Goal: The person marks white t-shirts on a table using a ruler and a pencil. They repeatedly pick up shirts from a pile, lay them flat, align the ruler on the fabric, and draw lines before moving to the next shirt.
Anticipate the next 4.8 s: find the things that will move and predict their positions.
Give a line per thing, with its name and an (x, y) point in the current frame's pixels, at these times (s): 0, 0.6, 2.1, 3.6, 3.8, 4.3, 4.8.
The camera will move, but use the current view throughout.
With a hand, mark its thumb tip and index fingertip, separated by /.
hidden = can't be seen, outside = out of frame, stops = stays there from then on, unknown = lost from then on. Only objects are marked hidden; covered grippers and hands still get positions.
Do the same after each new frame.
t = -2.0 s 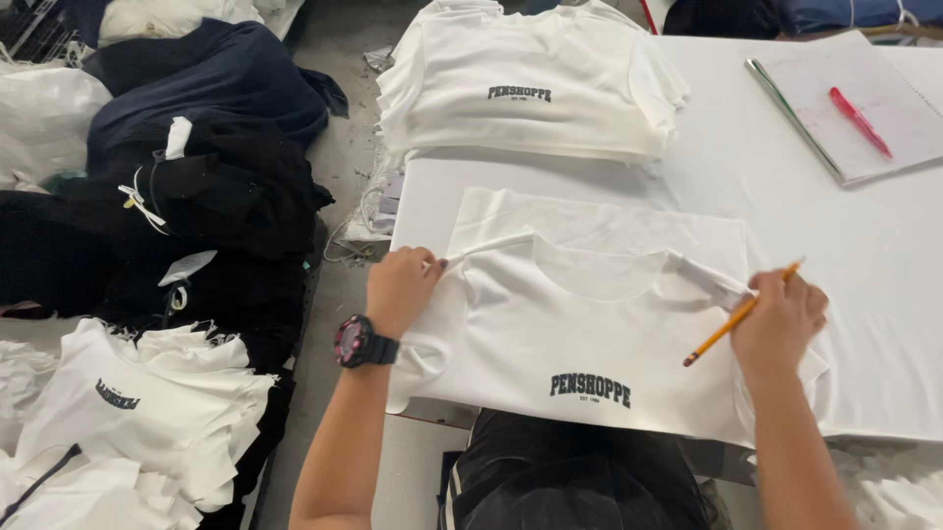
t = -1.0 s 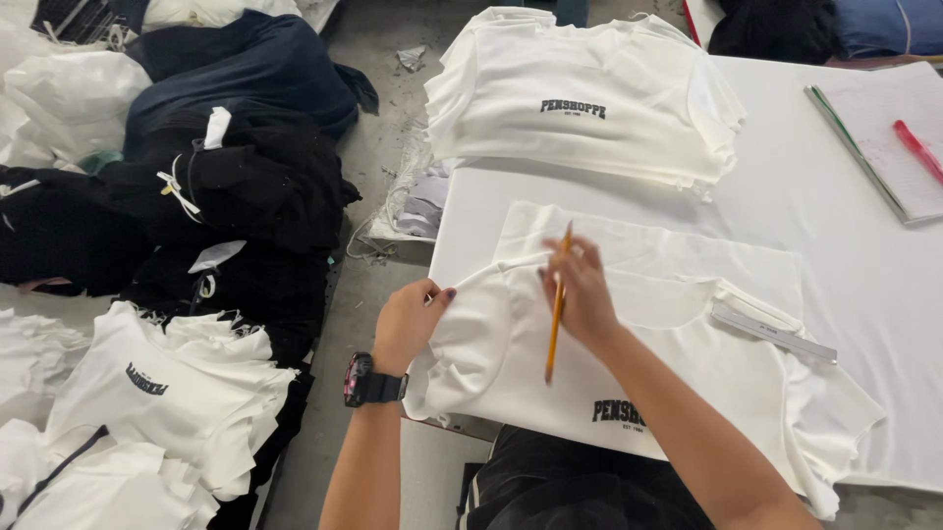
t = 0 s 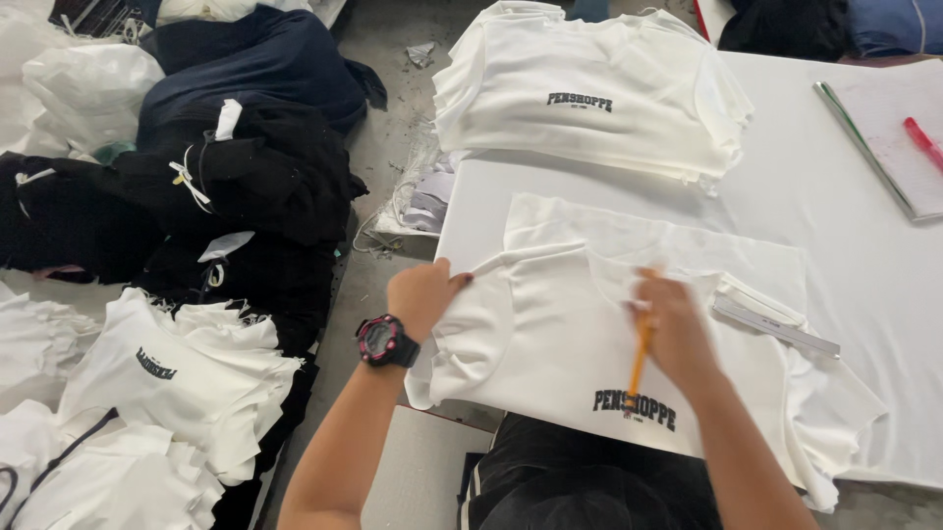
yellow pencil: (642, 344) (766, 346) (521, 351) (510, 351) stops
short gray ruler: (776, 325) (797, 341) (459, 299) (449, 288) stops
left hand: (471, 284)/(441, 290) (480, 333)/(467, 291) (499, 340)/(487, 306) (490, 330)/(486, 296) stops
right hand: (631, 313)/(639, 305) (763, 338)/(767, 323) (500, 326)/(502, 326) (510, 328)/(501, 320) stops

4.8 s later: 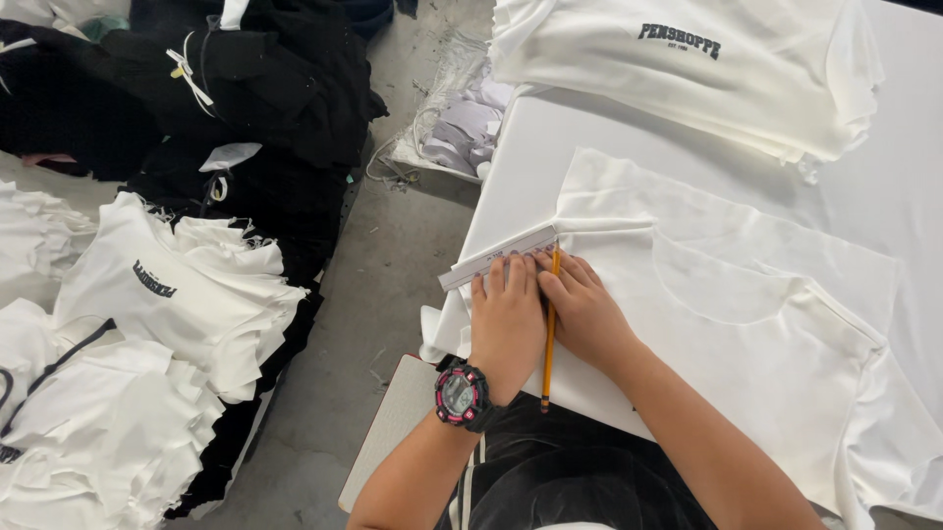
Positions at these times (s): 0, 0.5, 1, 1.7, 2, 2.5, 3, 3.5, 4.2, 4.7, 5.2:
white Penshoppe t-shirt: (707, 358) (707, 358) (707, 358) (707, 358) (707, 358) (707, 358) (707, 358) (707, 358) (707, 358) (707, 358) (654, 325)
yellow pencil: (551, 327) (664, 272) (648, 226) (633, 233) (543, 205) (491, 227) (472, 226) (513, 224) (731, 342) (919, 348) outside
short gray ruler: (498, 258) (499, 256) (500, 257) (501, 254) (481, 266) (465, 273) (460, 274) (465, 265) (485, 230) (846, 298) outside
left hand: (531, 303)/(533, 265) (553, 288)/(542, 254) (555, 287)/(544, 255) (546, 283)/(539, 250) (542, 303)/(535, 293) (536, 305)/(534, 294) (537, 299)/(535, 287) (540, 283)/(537, 271) (484, 253)/(486, 246) (777, 363)/(831, 341) (549, 263)/(526, 232)
right hand: (550, 303)/(544, 292) (619, 239)/(593, 231) (578, 244)/(588, 245) (570, 252)/(569, 244) (480, 268)/(483, 255) (464, 281)/(470, 279) (454, 278)/(462, 280) (475, 279)/(458, 279) (733, 354)/(718, 357) outside outside

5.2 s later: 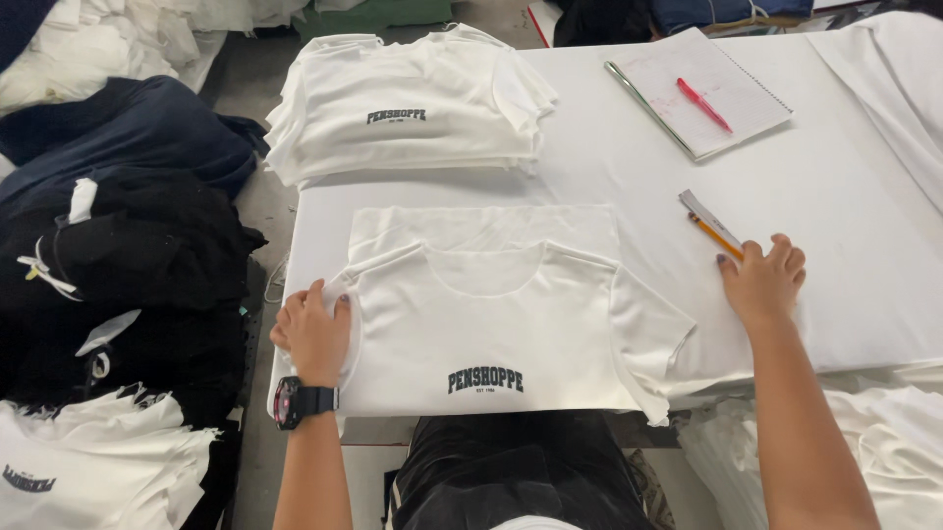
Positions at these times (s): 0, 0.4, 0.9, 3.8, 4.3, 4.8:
white Penshoppe t-shirt: (485, 327) (486, 331) (494, 293) (420, 89) stops
yellow pencil: (721, 241) (745, 262) stops
short gray ruler: (710, 221) (727, 230) stops
left hand: (343, 307)/(323, 290) (322, 304)/(323, 291) (373, 350)/(333, 357) (396, 226)/(395, 213) (391, 226)/(394, 218) (406, 230)/(401, 219)
right hand: (719, 258)/(743, 255) (651, 305)/(651, 300) (612, 359)/(628, 329) unknown

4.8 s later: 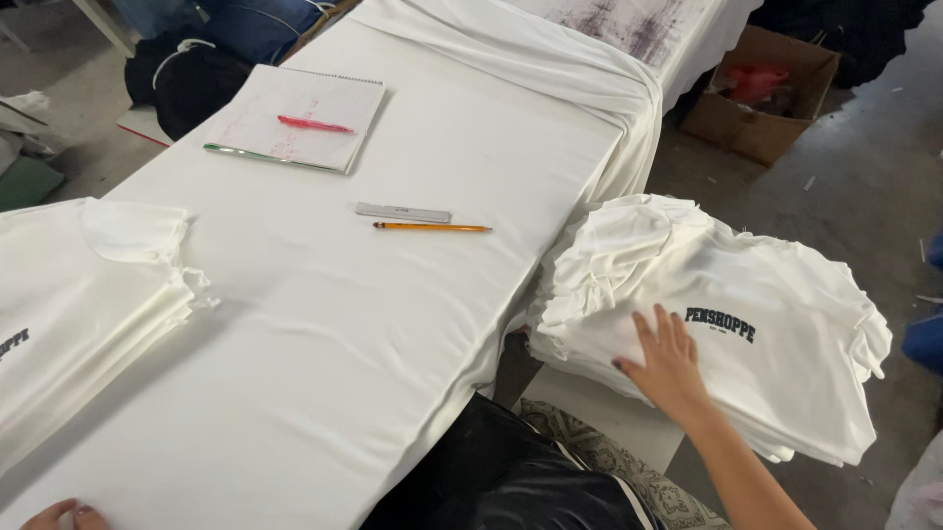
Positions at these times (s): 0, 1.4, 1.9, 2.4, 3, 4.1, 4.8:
white Penshoppe t-shirt: (728, 302) (674, 349) (675, 359) outside (274, 490) (273, 526) (274, 515)
left hand: (105, 491)/(89, 486) (556, 371)/(522, 326) (551, 360)/(546, 345) outside outside (408, 388)/(376, 400) (402, 390)/(407, 385)
right hand: (612, 364)/(631, 319) (749, 331)/(755, 322) unknown

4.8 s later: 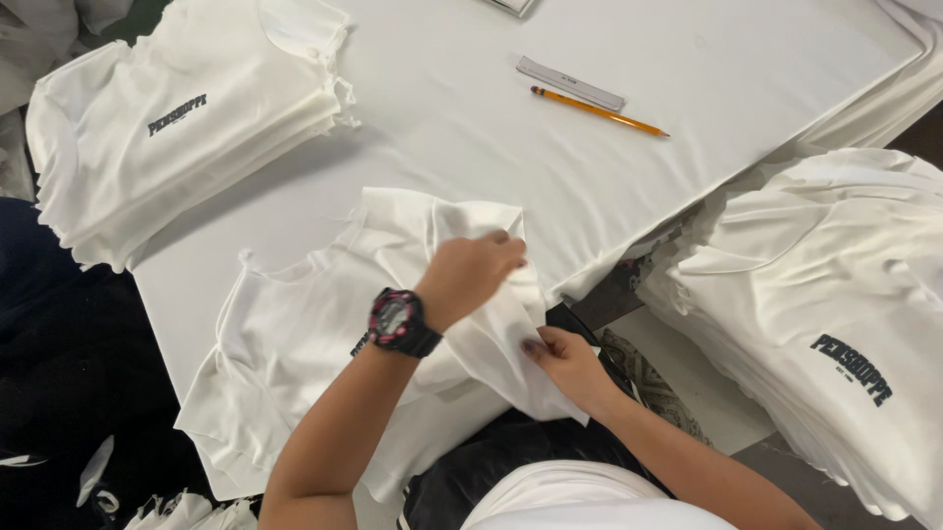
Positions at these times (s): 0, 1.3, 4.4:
white Penshoppe t-shirt: (368, 331) (332, 365) (396, 351)
left hand: (509, 271)/(515, 268) (480, 336)/(452, 315) (356, 431)/(376, 431)
right hand: (529, 357)/(526, 355) (495, 313)/(507, 307) (420, 391)/(471, 383)

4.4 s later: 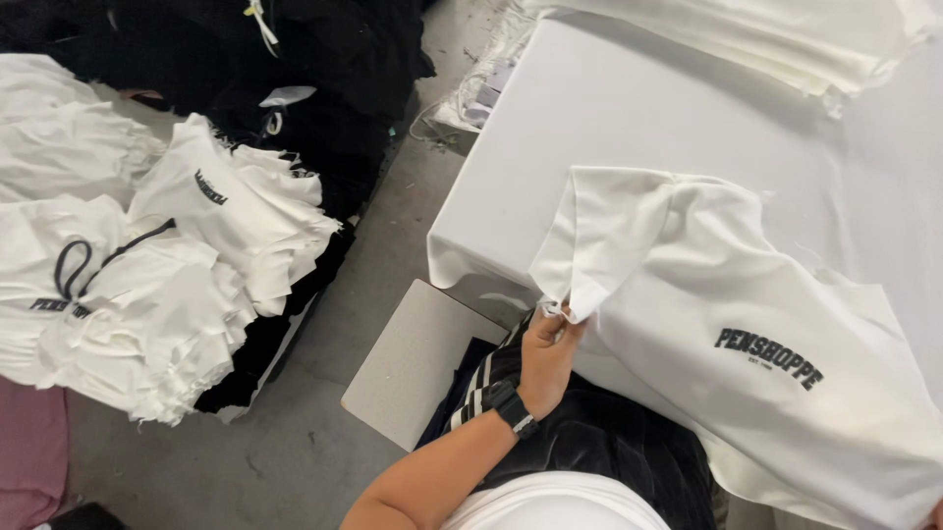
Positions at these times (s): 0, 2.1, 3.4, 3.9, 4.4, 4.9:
white Penshoppe t-shirt: (766, 324) (754, 311) (686, 313) (828, 426) (806, 459) outside
left hand: (584, 312)/(589, 328) (593, 308)/(592, 319) (359, 231)/(350, 211) (467, 279)/(478, 279) (475, 174)/(427, 82) outside

